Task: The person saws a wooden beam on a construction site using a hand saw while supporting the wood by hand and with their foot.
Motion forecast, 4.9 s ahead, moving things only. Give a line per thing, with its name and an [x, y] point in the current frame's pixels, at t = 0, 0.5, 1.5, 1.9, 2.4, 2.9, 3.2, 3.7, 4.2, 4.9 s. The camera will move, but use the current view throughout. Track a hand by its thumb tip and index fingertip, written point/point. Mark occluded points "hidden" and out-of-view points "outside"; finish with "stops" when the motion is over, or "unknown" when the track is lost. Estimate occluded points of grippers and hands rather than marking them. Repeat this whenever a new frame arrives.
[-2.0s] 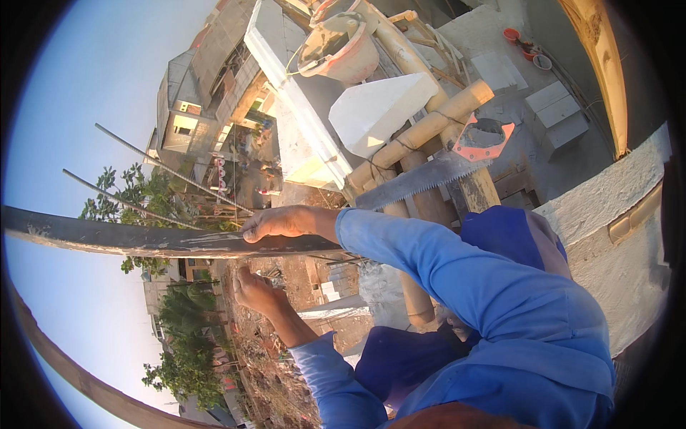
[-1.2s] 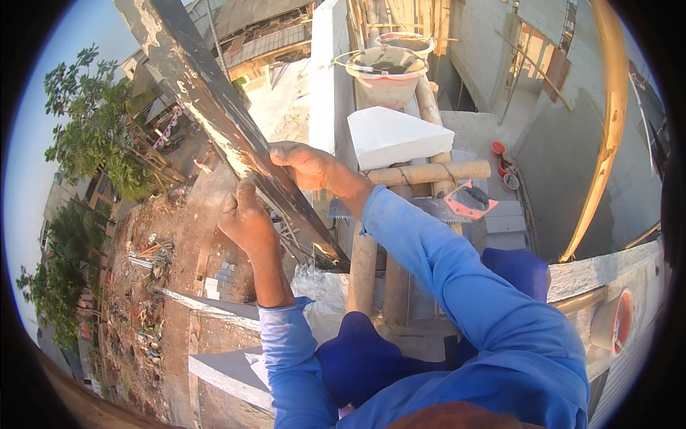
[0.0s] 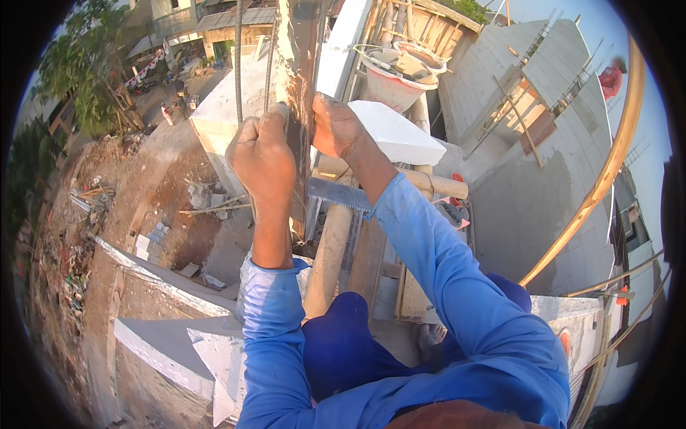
left hand: [272, 114]/[277, 137] [270, 111]/[278, 133] [263, 114]/[268, 132] [261, 112]/[265, 134] [279, 112]/[277, 144] [294, 110]/[294, 134] [293, 115]/[291, 140] [260, 123]/[265, 134] [274, 138]/[269, 131] [252, 147]/[243, 136]
right hand: [320, 94]/[288, 92] [320, 96]/[289, 92] [310, 92]/[283, 94] [307, 93]/[274, 94] [323, 93]/[293, 88] [338, 98]/[295, 83] [342, 96]/[298, 84] [319, 100]/[275, 91] [299, 98]/[259, 93] [277, 104]/[243, 95]

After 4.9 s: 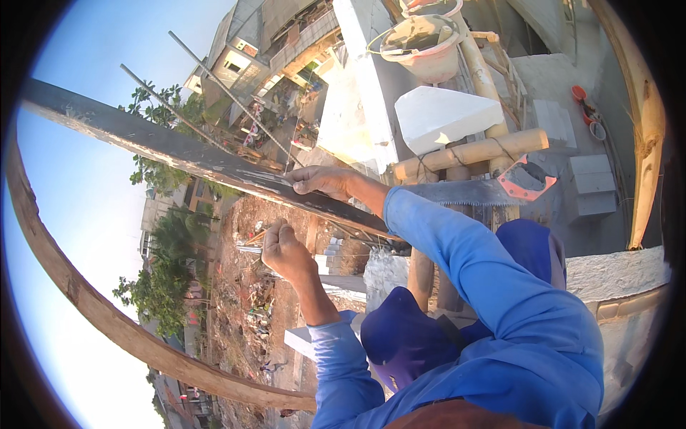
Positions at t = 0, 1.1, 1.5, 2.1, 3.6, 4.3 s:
thin white string: hidden [286, 222] [287, 224] [290, 224] [309, 178] [314, 165]
left hand: [286, 229]/[284, 220] [286, 231]/[288, 223] [286, 235]/[288, 228] [286, 243]/[286, 234] [256, 209]/[263, 202] [263, 160]/[286, 151]
right hand: [293, 189]/[281, 184] [290, 218]/[281, 208] [284, 219]/[281, 208] [286, 210]/[288, 209] [312, 167]/[325, 169] [305, 156]/[320, 161]

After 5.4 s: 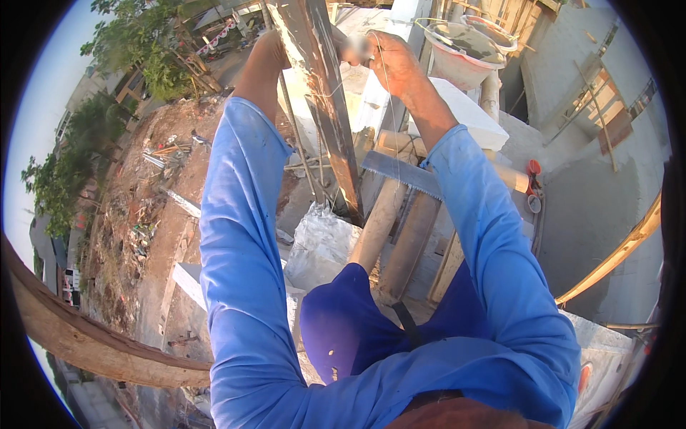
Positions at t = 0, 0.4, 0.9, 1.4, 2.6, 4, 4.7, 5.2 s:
thin white string: [377, 59] [381, 54] [387, 48] [392, 41] [334, 79] [314, 176] [324, 128] [345, 106]
left hand: [353, 54]/[345, 55] [362, 45]/[353, 36] [338, 37]/[335, 26] [315, 21]/[312, 15] [275, 83]/[279, 80] [259, 153]/[256, 161] [358, 159]/[360, 167] [426, 184]/[424, 188]
right hand: [369, 37]/[371, 45] [386, 32]/[392, 41] [396, 27]/[393, 33] [414, 8]/[413, 13] outside [348, 2]/outside [320, 130]/[312, 121] [348, 118]/[345, 115]

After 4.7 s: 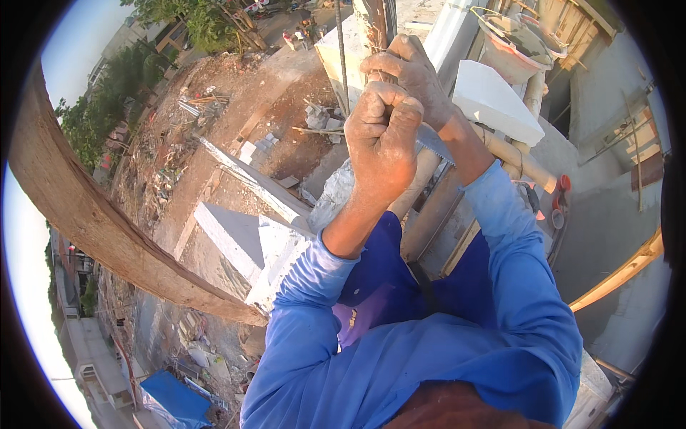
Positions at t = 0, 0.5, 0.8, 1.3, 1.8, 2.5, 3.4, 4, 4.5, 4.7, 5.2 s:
thin white string: [381, 77] [402, 61] [452, 61] [483, 30] [501, 16] outside [476, 56] [457, 94] [363, 160] [385, 53] [381, 56]
left hand: [408, 103]/[408, 110] [463, 133]/[461, 136] [521, 191]/[532, 185] [296, 29]/[301, 21] outside outside/[392, 0] outside/[430, 2] [435, 79]/[428, 72] [331, 98]/[320, 111] [296, 56]/[285, 67] outside
right hand: [375, 82]/[369, 73] [401, 76]/[399, 74] [434, 52]/[426, 59] [461, 21]/[457, 32] outside/[485, 6] outside/[518, 6] [603, 86]/[597, 100] [573, 194]/[561, 200] [496, 197]/[488, 195] [479, 107]/[470, 102] outside

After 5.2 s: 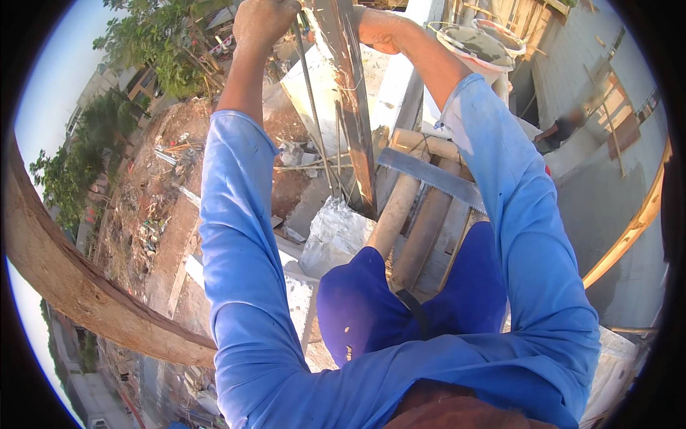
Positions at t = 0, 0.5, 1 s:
thin white string: [345, 90] [351, 78] [363, 84]
left hand: outside/[284, 4] [261, 27]/[251, 29] outside
right hand: [335, 26]/[330, 32] [376, 12]/[376, 12] [429, 37]/[421, 38]

